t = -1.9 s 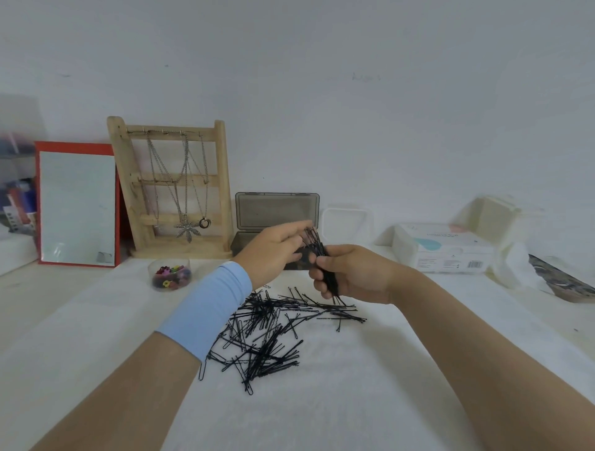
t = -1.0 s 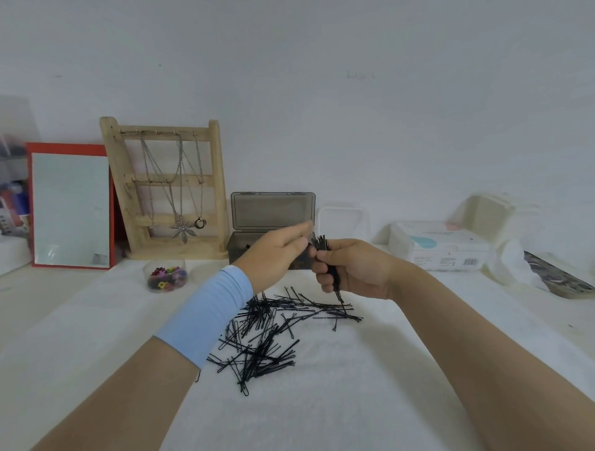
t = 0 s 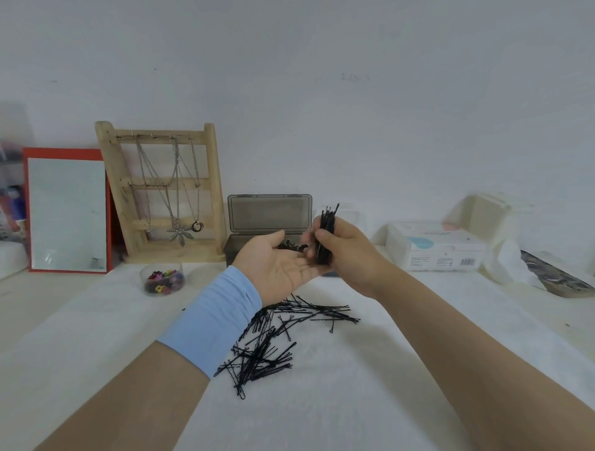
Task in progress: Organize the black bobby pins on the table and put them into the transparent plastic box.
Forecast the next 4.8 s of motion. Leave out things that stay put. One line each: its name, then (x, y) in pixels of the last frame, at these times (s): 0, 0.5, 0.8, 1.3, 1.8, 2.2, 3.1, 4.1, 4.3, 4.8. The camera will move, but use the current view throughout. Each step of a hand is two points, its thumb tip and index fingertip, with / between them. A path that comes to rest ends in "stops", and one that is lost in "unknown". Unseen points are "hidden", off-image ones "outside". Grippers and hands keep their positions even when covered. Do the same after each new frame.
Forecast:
bunch of black bobby pins: (325, 236) (339, 250) (359, 233) (336, 253) (344, 255) hidden hidden hidden hidden hidden
left hand: (290, 228)/(326, 258) (338, 214)/(350, 217) (328, 225)/(337, 216) (314, 238)/(319, 222) (335, 257)/(339, 241) (329, 259)/(333, 266) (290, 308)/(278, 277) (237, 285)/(276, 276) (254, 286)/(280, 283) (291, 326)/(284, 288)
right hand: (316, 231)/(310, 229) (322, 242)/(320, 246) (363, 239)/(352, 243) (339, 256)/(327, 232) (369, 246)/(347, 240) (362, 267)/(346, 257) (346, 322)/(304, 292) (296, 290)/(273, 290) (311, 310)/(291, 307) (327, 324)/(300, 301)

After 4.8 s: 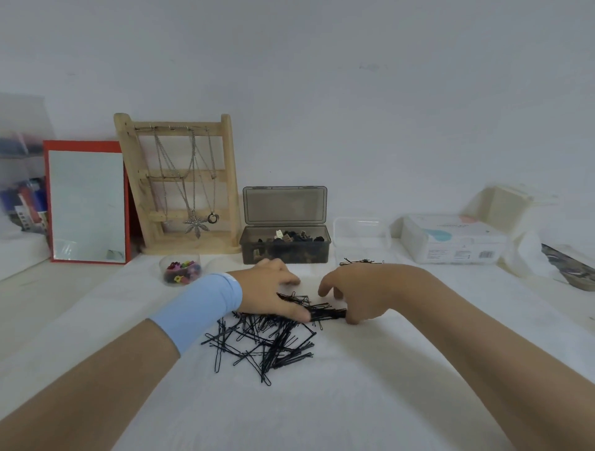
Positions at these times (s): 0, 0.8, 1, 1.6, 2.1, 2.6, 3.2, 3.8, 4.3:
small transparent plastic box with hinged lid: (363, 258) (363, 258) (363, 258) (363, 258) (363, 258) (363, 258) (363, 258) (361, 254) (357, 244)
pile of black bobby pins: (274, 330) (279, 316) (272, 323) (292, 319) (292, 321) (277, 322) (337, 315) stops
left hand: (310, 316)/(300, 279) (282, 325)/(284, 304) (262, 310)/(261, 275) (269, 327)/(295, 292) (246, 294)/(263, 291) (264, 364)/(253, 311) (328, 275)/(328, 259) (334, 249)/(347, 246) (349, 337)/(324, 304)
right hand: (346, 314)/(318, 292) (284, 339)/(275, 294) (299, 334)/(287, 280) (303, 325)/(306, 319) (293, 293)/(284, 298) (272, 346)/(266, 309) (366, 257)/(352, 247) (386, 261)/(378, 256) (355, 346)/(339, 286)

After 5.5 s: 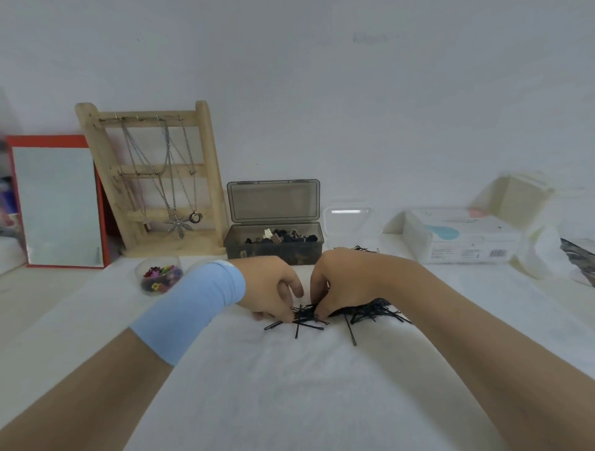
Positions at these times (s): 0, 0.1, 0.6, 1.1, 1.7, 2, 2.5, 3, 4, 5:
pile of black bobby pins: (330, 312) (326, 313) (320, 310) (322, 310) (337, 309) (324, 309) (307, 305) (330, 303) (317, 307) (354, 307)
left hand: (294, 317)/(302, 300) (291, 317)/(288, 299) (283, 321)/(301, 301) (292, 323)/(287, 300) (281, 323)/(294, 296) (279, 302)/(306, 266) (268, 306)/(280, 296) (266, 296)/(271, 295) (279, 311)/(281, 284) (276, 242)/(282, 249)
right hand: (312, 314)/(314, 307) (307, 313)/(312, 308) (305, 322)/(308, 306) (296, 309)/(290, 297) (300, 300)/(298, 284) (299, 303)/(299, 293) (296, 311)/(293, 297) (293, 265)/(296, 275) (299, 312)/(286, 260) (301, 287)/(312, 287)

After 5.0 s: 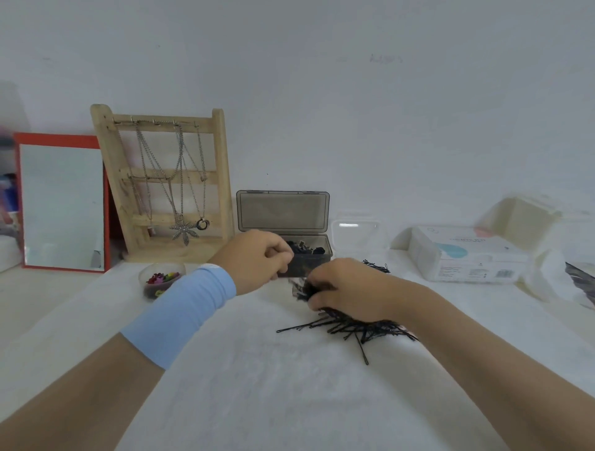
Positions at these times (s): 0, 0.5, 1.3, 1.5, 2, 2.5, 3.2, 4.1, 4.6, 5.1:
bunch of black bobby pins: (311, 291) (346, 257) (402, 205) (405, 198) (388, 211) (400, 207) (392, 219) (371, 263) hidden hidden
few tangled black bobby pins: hidden hidden hidden hidden hidden hidden (337, 244) (374, 241) (364, 238) (332, 223)
left hand: (287, 253)/(292, 260) (327, 203)/(336, 188) (353, 202)/(369, 229) (361, 210)/(381, 237) (366, 226)/(382, 234) (377, 279)/(374, 285) (328, 249)/(324, 256) (362, 232)/(363, 239) (350, 236)/(345, 233) (324, 228)/(328, 237)
right hand: (311, 301)/(323, 300) (333, 244)/(327, 244) (397, 191)/(399, 184) (400, 187)/(400, 178) (378, 201)/(376, 193) (391, 193)/(392, 187) (387, 216)/(379, 212) (373, 232)/(368, 233) (378, 239)/(377, 233) (381, 247)/(379, 242)

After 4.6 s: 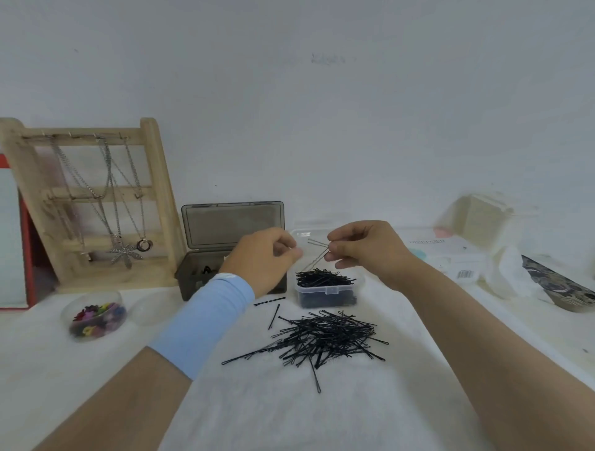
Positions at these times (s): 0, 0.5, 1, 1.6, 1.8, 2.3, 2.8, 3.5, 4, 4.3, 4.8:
pile of black bobby pins: (323, 337) (323, 337) (323, 337) (313, 341) (316, 339) (314, 337) (306, 341) (308, 347) stops
few tangled black bobby pins: (318, 249) (282, 236) (315, 263) hidden hidden hidden hidden hidden hidden hidden hidden
bunch of black bobby pins: hidden hidden hidden hidden hidden hidden (299, 339) (304, 301) (306, 294) (303, 282) (302, 288)
left hand: (301, 249)/(297, 246) (274, 242)/(278, 252) (298, 268)/(287, 276) (283, 319)/(295, 321) (307, 337)/(299, 317) (293, 337)/(305, 324) (285, 343)/(289, 330) (275, 279)/(272, 267) (279, 296)/(275, 297) (271, 230)/(283, 205) (283, 243)/(289, 232)
right hand: (332, 249)/(332, 242) (337, 258)/(334, 253) (329, 256)/(327, 257) (325, 357)/(328, 322) (323, 335)/(320, 323) (325, 354)/(333, 323) (314, 342)/(310, 334) (288, 290)/(289, 300) (289, 279)/(281, 288) (285, 271)/(279, 277) (279, 271)/(286, 282)

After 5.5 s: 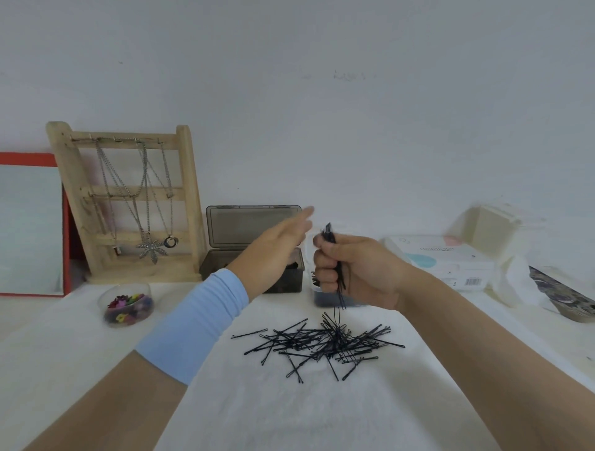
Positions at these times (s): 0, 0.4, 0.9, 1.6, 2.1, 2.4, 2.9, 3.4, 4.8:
bunch of black bobby pins: (336, 260) (345, 228) (342, 245) (333, 275) (349, 280) hidden hidden hidden hidden
left hand: (306, 216)/(315, 208) (304, 221)/(341, 260) (304, 213)/(316, 213) (310, 253)/(316, 238) (343, 288)/(342, 270) (350, 286)/(349, 263) (343, 275)/(353, 267) (335, 318)/(331, 323) (300, 235)/(310, 247)
right hand: (318, 246)/(321, 248) (335, 223)/(332, 217) (328, 240)/(325, 238) (337, 277)/(322, 259) (363, 274)/(352, 273) (364, 278)/(361, 280) (398, 303)/(403, 302) (362, 343)/(344, 321) (321, 255)/(318, 254)

